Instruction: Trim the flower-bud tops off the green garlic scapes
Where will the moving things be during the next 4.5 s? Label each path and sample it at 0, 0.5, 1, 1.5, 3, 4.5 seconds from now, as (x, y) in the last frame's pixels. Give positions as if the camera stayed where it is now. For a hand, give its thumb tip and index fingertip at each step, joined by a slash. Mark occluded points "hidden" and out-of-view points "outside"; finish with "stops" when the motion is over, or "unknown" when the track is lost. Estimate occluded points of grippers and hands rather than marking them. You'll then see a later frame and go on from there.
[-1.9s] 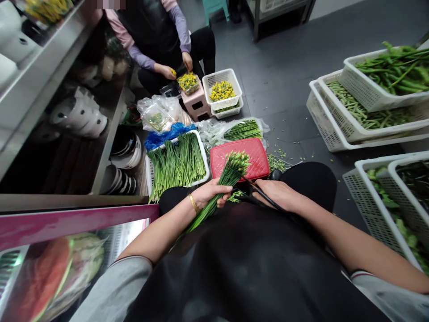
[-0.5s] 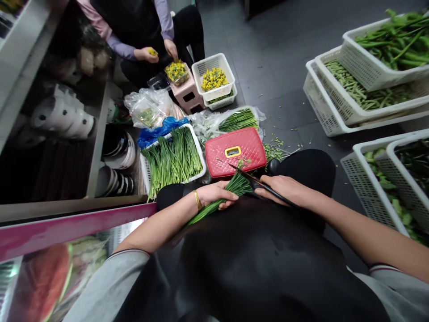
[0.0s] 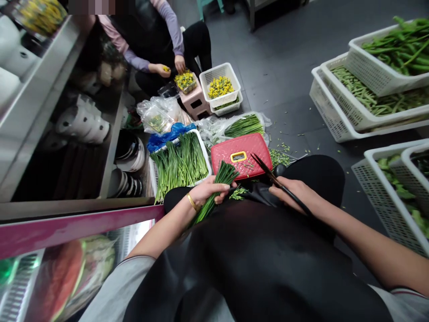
bunch of green garlic scapes: (214, 190) (202, 194) (206, 193) (208, 194) (178, 161) (180, 173)
black-handled scissors: (276, 182) (244, 158) stops
left hand: (231, 187)/(234, 185) (214, 177)/(220, 178) (223, 185)/(221, 184) (222, 182)/(223, 179) (111, 80)/(139, 104) (186, 192)/(186, 182)
right hand: (267, 185)/(275, 192) (244, 160)/(251, 155) (219, 170)/(216, 167) (221, 170)/(222, 172) (184, 163)/(171, 161) (207, 127)/(201, 125)

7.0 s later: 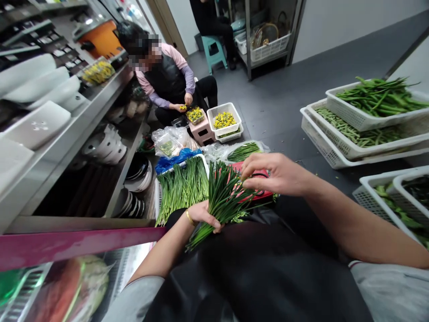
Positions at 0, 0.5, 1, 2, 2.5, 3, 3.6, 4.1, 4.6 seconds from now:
bunch of green garlic scapes: (220, 202) (215, 205) (215, 203) (204, 194) (156, 157) (199, 177) (201, 177) (201, 181) (202, 180)
left hand: (219, 229)/(219, 227) (214, 228)/(215, 227) (214, 228)/(217, 226) (208, 224)/(209, 216) (173, 158)/(173, 160) (202, 176)/(199, 176) stops
right hand: (242, 183)/(244, 184) (240, 193)/(239, 194) (242, 187)/(235, 192) (243, 176)/(244, 178) (248, 198)/(253, 199) (209, 176)/(213, 179) (205, 176)/(208, 175) stops

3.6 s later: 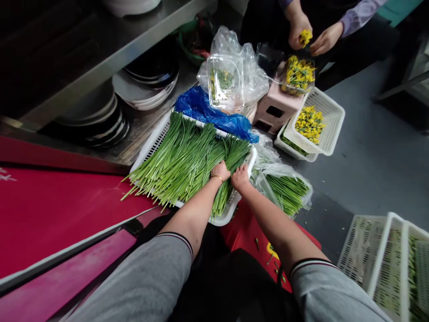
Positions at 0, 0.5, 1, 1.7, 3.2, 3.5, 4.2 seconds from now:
bunch of green garlic scapes: hidden hidden hidden hidden (283, 187) (288, 185) (344, 214)
right hand: (233, 176)/(235, 175) (231, 171)/(232, 170) (226, 172)/(230, 169) (252, 177)/(253, 175) (291, 199)/(290, 194) (300, 197)/(296, 194) (387, 238)/(378, 232)

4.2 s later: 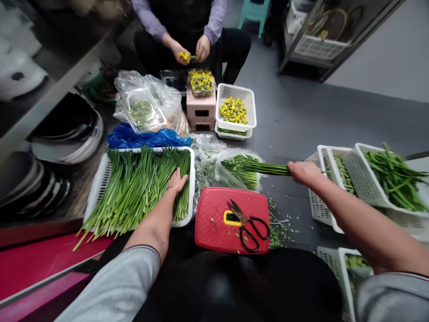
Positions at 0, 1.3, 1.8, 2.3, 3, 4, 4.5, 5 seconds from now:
bunch of green garlic scapes: (269, 168) (211, 196) (211, 239) (212, 207) outside outside outside outside
left hand: (185, 175)/(179, 168) (228, 230)/(220, 222) (236, 272)/(228, 253) (229, 254)/(222, 245) outside outside outside outside
right hand: (295, 170)/(292, 170) (208, 234)/(207, 226) unknown

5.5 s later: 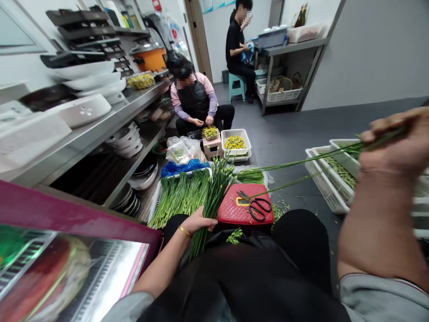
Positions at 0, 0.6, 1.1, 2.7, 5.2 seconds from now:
small handful of budded garlic scapes: (335, 154) (260, 163) hidden (357, 138) hidden
left hand: (219, 224)/(216, 220) (224, 225)/(220, 223) (216, 218)/(215, 216) (212, 231)/(214, 226) (216, 231)/(215, 226)
right hand: (397, 108)/(383, 129) (259, 149)/(259, 155) unknown

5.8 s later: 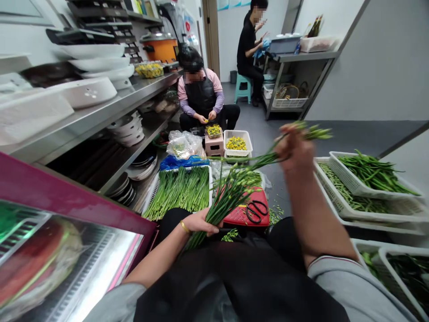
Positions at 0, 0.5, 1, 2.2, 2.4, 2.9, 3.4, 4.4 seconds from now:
bunch of green garlic scapes: (219, 207) (202, 190) (192, 196) (206, 193) (208, 192) (226, 191) (233, 194) (233, 179)
small handful of budded garlic scapes: (278, 154) (300, 157) (275, 167) hidden hidden hidden hidden hidden
left hand: (218, 234)/(218, 229) (214, 198)/(211, 197) (202, 198)/(201, 194) (209, 209)/(227, 203) (217, 206)/(224, 200) (233, 207)/(232, 204) (223, 220)/(242, 221) (230, 199)/(230, 193)
right hand: (289, 117)/(286, 130) (328, 118)/(320, 134) (286, 141)/(284, 153) (214, 153)/(218, 164) (223, 145)/(224, 146) (235, 173)/(224, 169) (242, 171)/(239, 174) (249, 166)/(241, 158)

